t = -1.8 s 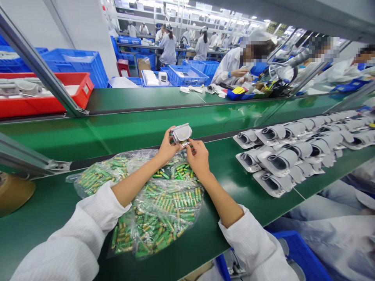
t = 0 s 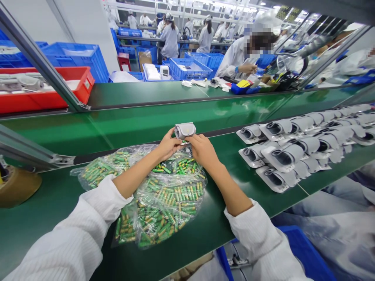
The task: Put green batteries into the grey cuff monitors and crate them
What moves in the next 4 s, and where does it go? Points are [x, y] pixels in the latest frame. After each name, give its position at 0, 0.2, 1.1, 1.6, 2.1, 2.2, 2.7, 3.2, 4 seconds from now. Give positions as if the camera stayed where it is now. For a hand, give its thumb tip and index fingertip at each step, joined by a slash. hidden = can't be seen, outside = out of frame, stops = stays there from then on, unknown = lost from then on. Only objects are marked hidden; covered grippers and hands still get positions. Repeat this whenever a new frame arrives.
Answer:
grey cuff monitor: [185, 132] [177, 128] [181, 127] [188, 131] [191, 133] [191, 134] [188, 132] [191, 133] [200, 138]
left hand: [183, 143]/[180, 127] [183, 137]/[173, 125] [184, 138]/[174, 123] [188, 145]/[182, 125] [189, 146]/[186, 126] [190, 145]/[186, 126] [189, 143]/[184, 125] [190, 144]/[186, 126] [191, 139]/[190, 132]
right hand: [192, 144]/[184, 141] [192, 145]/[184, 139] [193, 140]/[191, 136] [198, 136]/[203, 134] [191, 138]/[194, 139] [191, 139]/[193, 139] [186, 143]/[192, 139] [188, 141]/[191, 141] [191, 143]/[189, 140]

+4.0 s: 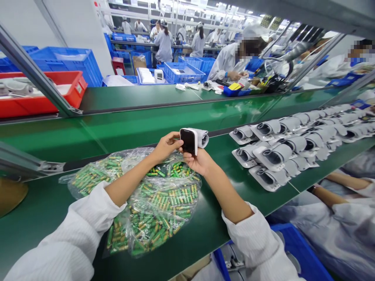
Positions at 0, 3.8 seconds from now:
left hand: [184, 142]/[184, 135] [188, 136]/[186, 142]
right hand: [185, 146]/[183, 143] outside/[254, 277]

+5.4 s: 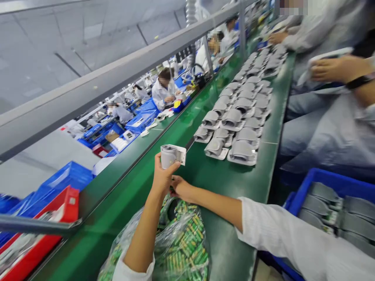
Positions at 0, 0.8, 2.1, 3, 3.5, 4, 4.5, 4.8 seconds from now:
grey cuff monitor: [172, 157] [148, 189] [149, 190] [157, 189] [156, 191] [153, 191] [155, 191] [156, 191]
green battery: hidden [165, 201] hidden [168, 187] [167, 189] stops
left hand: [179, 162]/[167, 155] [147, 185]/[147, 187] [149, 185]/[148, 187] [163, 188]/[156, 185] [162, 188]/[158, 187] [159, 187]/[155, 187] [164, 189]/[157, 187] [163, 187]/[158, 186]
right hand: [163, 178]/[163, 184] [165, 203]/[167, 200] [176, 193]/[171, 195] [165, 189]/[166, 189] [170, 191]/[167, 195] [166, 193]/[167, 193] [169, 190]/[168, 192] [169, 189]/[167, 186]

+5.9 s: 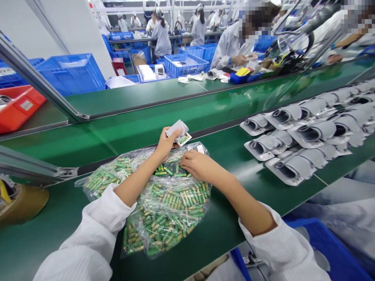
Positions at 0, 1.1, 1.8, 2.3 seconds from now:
grey cuff monitor: [179, 133] [187, 133] [185, 131] [190, 136]
left hand: [183, 128]/[175, 130] [189, 144]/[185, 130] [184, 142]/[177, 126] [188, 145]/[186, 124]
right hand: [184, 165]/[181, 167] [190, 143]/[186, 144] [190, 139]/[193, 131] [199, 132]/[195, 135]

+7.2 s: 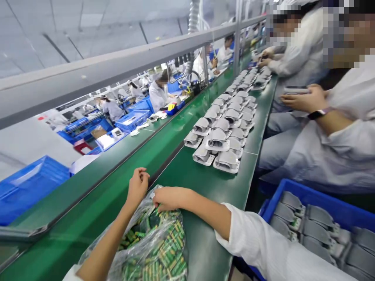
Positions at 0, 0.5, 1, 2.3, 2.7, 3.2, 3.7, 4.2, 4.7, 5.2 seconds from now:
grey cuff monitor: [218, 140] [216, 137] [175, 154] [141, 184] [146, 183] [144, 186] [143, 185] [148, 182] stops
green battery: hidden hidden hidden [160, 195] [152, 188] [147, 195] [149, 191] [153, 190] hidden hidden
left hand: [148, 175]/[148, 171] [223, 142]/[207, 133] [176, 159]/[169, 148] [141, 189]/[138, 183] [146, 192]/[141, 177] [142, 193]/[140, 181] [145, 196]/[137, 180] [149, 193]/[143, 183] [148, 194]/[146, 183] [149, 192]/[147, 182]

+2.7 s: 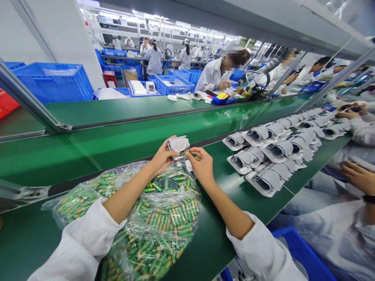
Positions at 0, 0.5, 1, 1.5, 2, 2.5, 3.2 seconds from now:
green battery: [184, 153] [175, 156] [176, 154] [178, 155] hidden hidden hidden
green battery: hidden [190, 160] [190, 157] [191, 154] [183, 156] stops
left hand: [180, 153]/[175, 137] [176, 152]/[173, 140] [174, 156]/[169, 137] [176, 156]/[171, 143] [178, 156]/[176, 146] stops
right hand: [187, 151]/[189, 151] [182, 155]/[180, 156] [192, 156]/[185, 149] [186, 155]/[188, 151] [185, 156]/[183, 153] stops

